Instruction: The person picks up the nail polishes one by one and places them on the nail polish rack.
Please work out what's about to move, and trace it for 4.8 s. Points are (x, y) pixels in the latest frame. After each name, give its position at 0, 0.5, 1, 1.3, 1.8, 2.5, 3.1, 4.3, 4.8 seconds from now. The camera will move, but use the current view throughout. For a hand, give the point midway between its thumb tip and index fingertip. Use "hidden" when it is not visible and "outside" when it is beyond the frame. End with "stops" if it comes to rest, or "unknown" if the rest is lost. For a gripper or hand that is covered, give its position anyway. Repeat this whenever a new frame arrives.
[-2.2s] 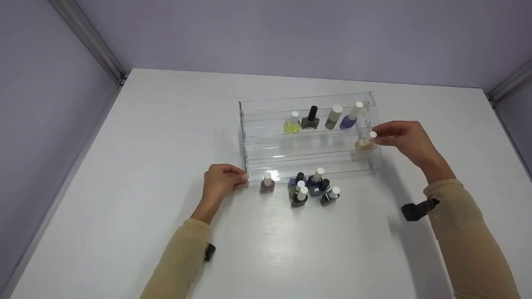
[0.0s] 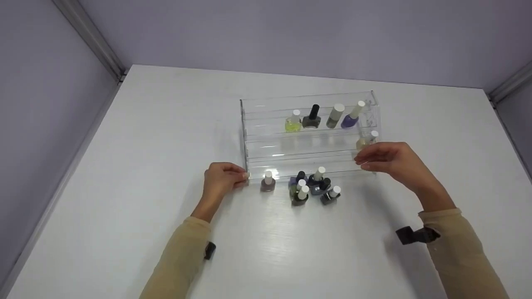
right hand: (358, 160) (348, 173) (341, 183) (338, 187) (337, 189) (335, 190) (334, 191) (335, 190) (338, 187)

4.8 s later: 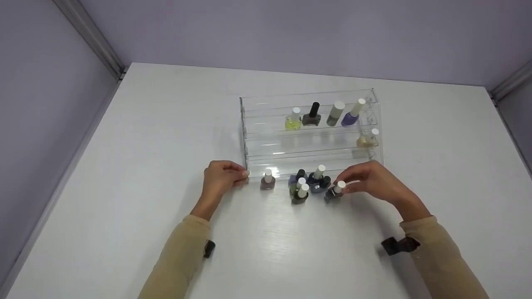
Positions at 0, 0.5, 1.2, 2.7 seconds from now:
dark nail polish with white cap: (334, 191) (342, 184) (358, 173) (375, 156)
right hand: (338, 185) (347, 178) (362, 167) (380, 148)

